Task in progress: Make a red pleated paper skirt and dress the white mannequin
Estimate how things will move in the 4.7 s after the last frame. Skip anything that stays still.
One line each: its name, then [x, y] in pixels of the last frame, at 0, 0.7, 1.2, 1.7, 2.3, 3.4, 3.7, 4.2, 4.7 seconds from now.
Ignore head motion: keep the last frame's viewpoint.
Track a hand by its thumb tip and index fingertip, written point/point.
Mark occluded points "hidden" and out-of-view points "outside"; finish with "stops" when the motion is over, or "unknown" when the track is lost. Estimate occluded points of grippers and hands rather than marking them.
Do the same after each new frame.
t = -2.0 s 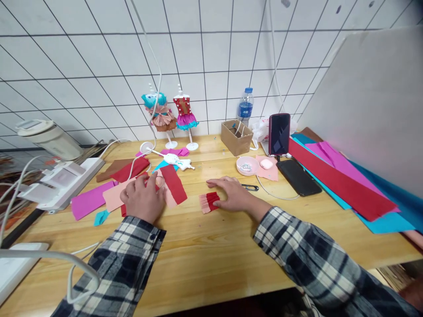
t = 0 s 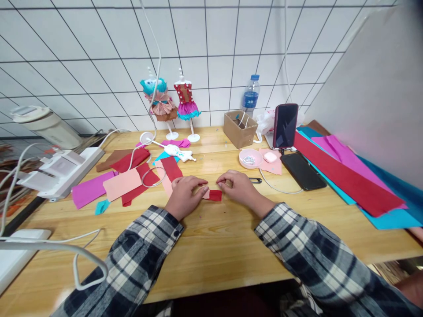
thin white tape roll: [153, 176] [155, 175] [162, 168] [199, 179] [201, 179] [199, 187] [199, 192] [163, 173] [167, 177]
left hand: [207, 187]/[207, 185] [156, 188]/[153, 185] [169, 176]/[166, 173] [202, 191]/[201, 187] [205, 194]/[206, 193] [202, 193]/[202, 193] [204, 194]/[203, 197] [171, 178]/[167, 176] [210, 193]/[208, 203]
right hand: [220, 184]/[217, 184] [225, 181]/[222, 183] [222, 179]/[218, 175] [207, 191]/[204, 181] [211, 188]/[209, 181] [211, 190]/[208, 193] [213, 197]/[204, 195] [212, 191]/[219, 188] [210, 193]/[220, 185]

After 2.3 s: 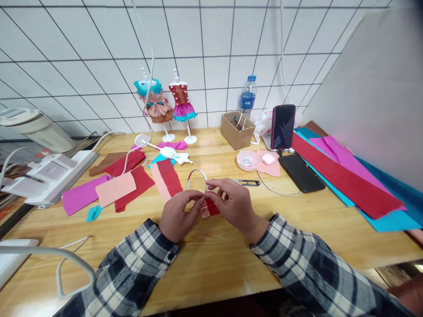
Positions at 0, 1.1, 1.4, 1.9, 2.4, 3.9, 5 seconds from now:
thin white tape roll: [197, 184] [194, 192] [194, 198] [158, 177] [161, 182] stops
left hand: [201, 199]/[203, 198] [199, 198]/[199, 198] [200, 199]/[200, 202] [166, 182]/[163, 180] [207, 199]/[205, 208] [202, 201]/[203, 203] [203, 199]/[206, 202]
right hand: [208, 193]/[206, 185] [208, 195]/[205, 198] [209, 203]/[200, 201] [209, 196]/[216, 193] [206, 198]/[217, 189] [204, 198]/[202, 201] [207, 198]/[203, 199]

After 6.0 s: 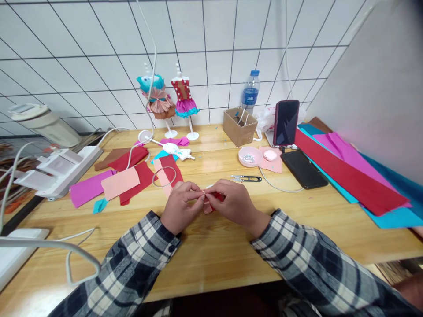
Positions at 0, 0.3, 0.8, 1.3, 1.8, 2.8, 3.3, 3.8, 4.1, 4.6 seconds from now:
small white tape strip: [208, 188] [207, 191] [232, 139] [239, 114] hidden hidden hidden hidden hidden hidden
left hand: [205, 195]/[208, 199] [205, 196]/[210, 197] [190, 194]/[198, 192] [188, 193]/[196, 189] [197, 200]/[207, 196] [199, 197]/[206, 194] [205, 207]/[213, 199] [217, 207]/[210, 180] [215, 204]/[213, 189] [213, 196]/[213, 197]
right hand: [208, 196]/[205, 195] [209, 192]/[210, 194] [232, 136]/[238, 140] [243, 117]/[239, 117] [205, 191]/[199, 189] [206, 196]/[197, 191] [208, 193]/[208, 198] [224, 197]/[226, 160] [220, 198]/[217, 164] [220, 194]/[216, 166]

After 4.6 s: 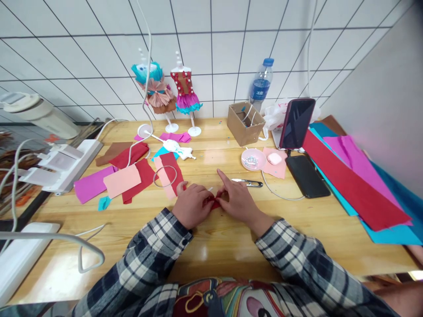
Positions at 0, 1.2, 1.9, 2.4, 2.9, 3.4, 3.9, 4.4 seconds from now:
left hand: [212, 200]/[213, 201] [212, 202]/[211, 203] [212, 202]/[210, 203] [212, 199]/[210, 202] [212, 201]/[210, 203] [215, 206]/[213, 207] stops
right hand: [219, 199]/[217, 171] [219, 205]/[210, 202] [224, 203]/[213, 199] [220, 204]/[209, 200] [220, 210]/[207, 205] [221, 204]/[214, 205] [225, 198]/[218, 200] [218, 206]/[215, 205]

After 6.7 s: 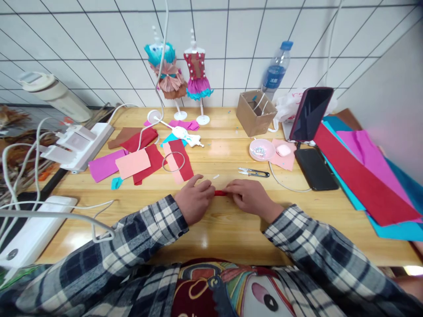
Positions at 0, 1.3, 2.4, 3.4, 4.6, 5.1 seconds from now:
red pleated paper: [220, 193] [217, 195] [215, 182] [223, 184] [218, 182] [212, 180]
peach pleated paper: hidden hidden [212, 193] [223, 195] [222, 192] hidden
left hand: [210, 197]/[213, 198] [217, 194]/[215, 190] [212, 176]/[211, 173] [218, 179]/[218, 180] [209, 175]/[209, 174] [206, 170]/[205, 169]
right hand: [232, 193]/[221, 189] [228, 193]/[230, 191] [216, 184]/[217, 178] [222, 179]/[225, 175] [224, 183]/[220, 174] [225, 181]/[222, 174]

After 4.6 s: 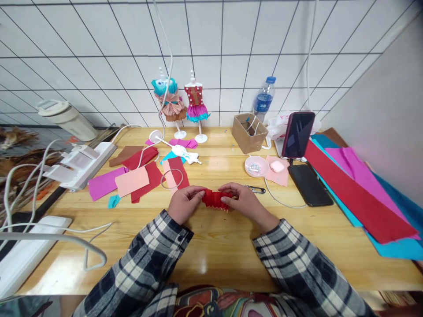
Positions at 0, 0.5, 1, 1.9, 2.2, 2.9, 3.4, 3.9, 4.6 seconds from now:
red pleated paper: [215, 199] [210, 197] [209, 201] [177, 227] [181, 224] [199, 210] stops
peach pleated paper: [220, 209] hidden hidden [177, 239] [182, 237] [194, 214] [194, 214] [194, 214] [195, 217]
bare white mini mannequin: [179, 151] [179, 151] [179, 151] [173, 149] [177, 151] [231, 151] [220, 173] [264, 184] [235, 176]
left hand: [207, 192]/[207, 191] [204, 188]/[203, 186] [203, 195]/[205, 194] [180, 214]/[182, 212] [182, 212]/[184, 211] [179, 196]/[183, 181] [205, 197]/[221, 199] [189, 189]/[189, 192] [198, 192]/[197, 196]
right hand: [222, 200]/[219, 191] [223, 198]/[220, 191] [229, 186]/[229, 177] [191, 161]/[189, 154] [191, 164]/[188, 154] [248, 197]/[240, 187] [235, 224]/[222, 223] [300, 154]/[284, 147] [245, 162]/[247, 130]

